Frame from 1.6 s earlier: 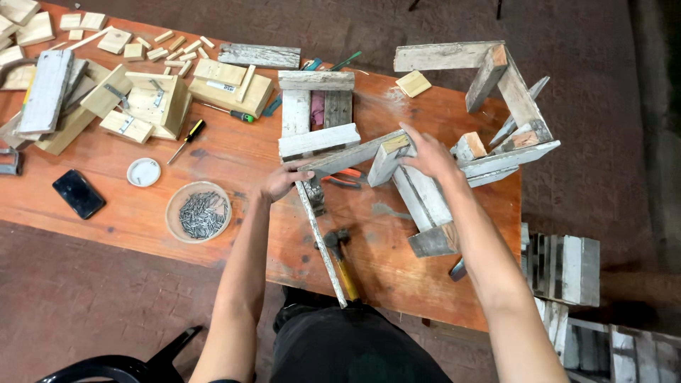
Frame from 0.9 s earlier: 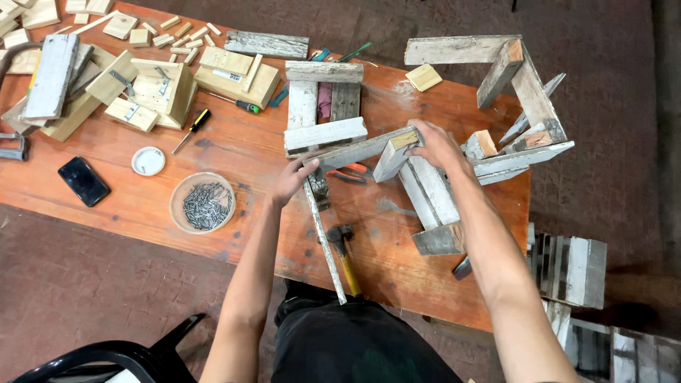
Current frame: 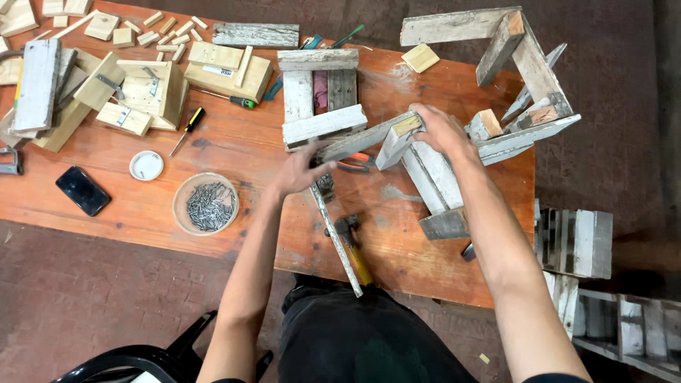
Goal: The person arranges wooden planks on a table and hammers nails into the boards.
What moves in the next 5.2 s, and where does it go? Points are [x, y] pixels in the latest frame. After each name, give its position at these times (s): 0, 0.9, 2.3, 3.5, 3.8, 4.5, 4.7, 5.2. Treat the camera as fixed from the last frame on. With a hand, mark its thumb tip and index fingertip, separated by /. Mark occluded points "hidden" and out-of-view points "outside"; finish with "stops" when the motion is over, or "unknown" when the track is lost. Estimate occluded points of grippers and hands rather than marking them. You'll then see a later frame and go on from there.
weathered wooden frame with a yellow-topped post: [364, 138] [364, 138] [365, 138] [365, 137] [362, 138] [322, 154] [315, 158] [314, 155]
left hand: [336, 163]/[328, 143] [333, 189]/[325, 147] [334, 187]/[326, 147] [333, 191]/[325, 147] [330, 194]/[322, 150] [326, 227]/[295, 193] stops
right hand: [412, 138]/[409, 108] [413, 139]/[411, 109] [414, 135]/[419, 109] [384, 138]/[419, 108] [385, 139]/[411, 112] [342, 150]/[345, 105] [336, 151]/[334, 106] [333, 154]/[332, 96]

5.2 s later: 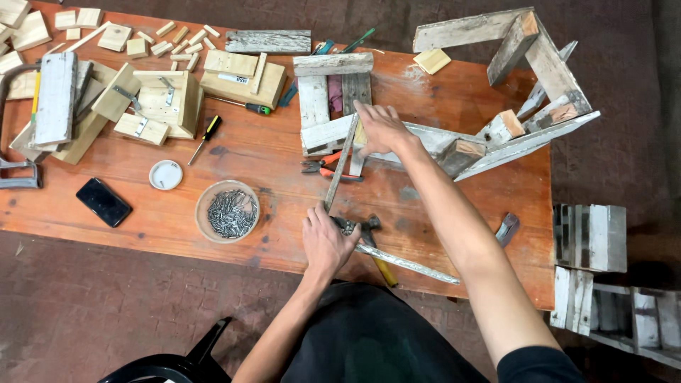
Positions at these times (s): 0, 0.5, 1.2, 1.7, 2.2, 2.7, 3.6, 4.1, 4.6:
weathered wooden frame with a yellow-topped post: [342, 162] [341, 162] [345, 165] [344, 169] [341, 172] [340, 172] [339, 175] [347, 176] [346, 175]
left hand: [358, 231]/[321, 204] [358, 230]/[319, 201] [350, 195]/[333, 164] [369, 157]/[362, 115] [364, 158]/[356, 115] [366, 154]/[358, 115] [365, 154]/[356, 115] [368, 154]/[359, 113] [369, 159]/[366, 120]
right hand: [359, 160]/[356, 102] [356, 256]/[359, 205] [342, 252]/[346, 225] [342, 249]/[344, 222] [388, 244]/[398, 224] [377, 252]/[389, 236] [333, 243]/[344, 225] [347, 249]/[354, 231] [338, 248]/[350, 228]

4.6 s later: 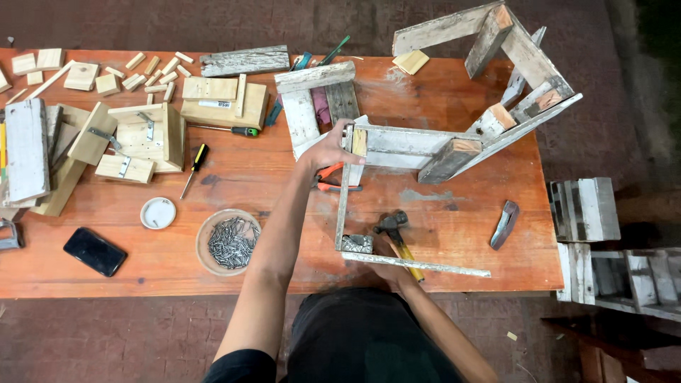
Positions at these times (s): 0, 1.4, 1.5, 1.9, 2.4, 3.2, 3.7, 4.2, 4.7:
left hand: [367, 166]/[358, 127] [373, 164]/[361, 127] [373, 164]/[360, 127] [372, 165]/[360, 127] [372, 163]/[359, 125] [351, 124]/[359, 114] [350, 126]/[355, 118] [351, 124]/[357, 119] [331, 126]/[337, 114]
right hand: [347, 260]/[355, 237] [354, 254]/[357, 235] [354, 255]/[356, 235] [356, 257]/[357, 234] [443, 242]/[437, 237] [360, 166]/[365, 123] [359, 164]/[364, 122] [359, 168]/[365, 125] [363, 164]/[347, 130]

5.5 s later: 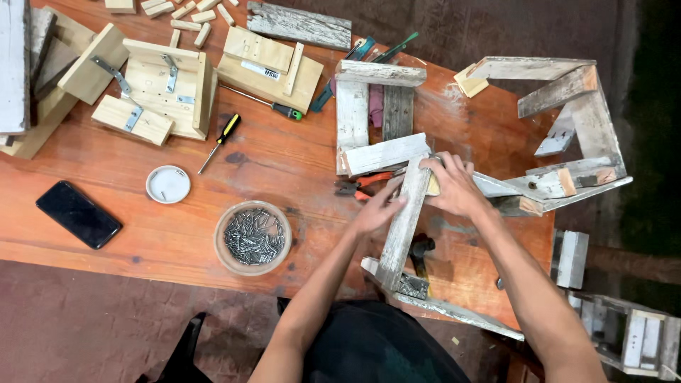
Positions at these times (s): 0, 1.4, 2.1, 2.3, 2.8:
left hand: [413, 198]/[409, 177] [422, 207]/[394, 193] [302, 237]/[304, 232] [262, 238]/[264, 233] [261, 237]/[257, 231]
right hand: [426, 203]/[422, 167] [438, 219]/[447, 188] [318, 271]/[314, 260] [294, 250]/[292, 240] [285, 242]/[287, 234]

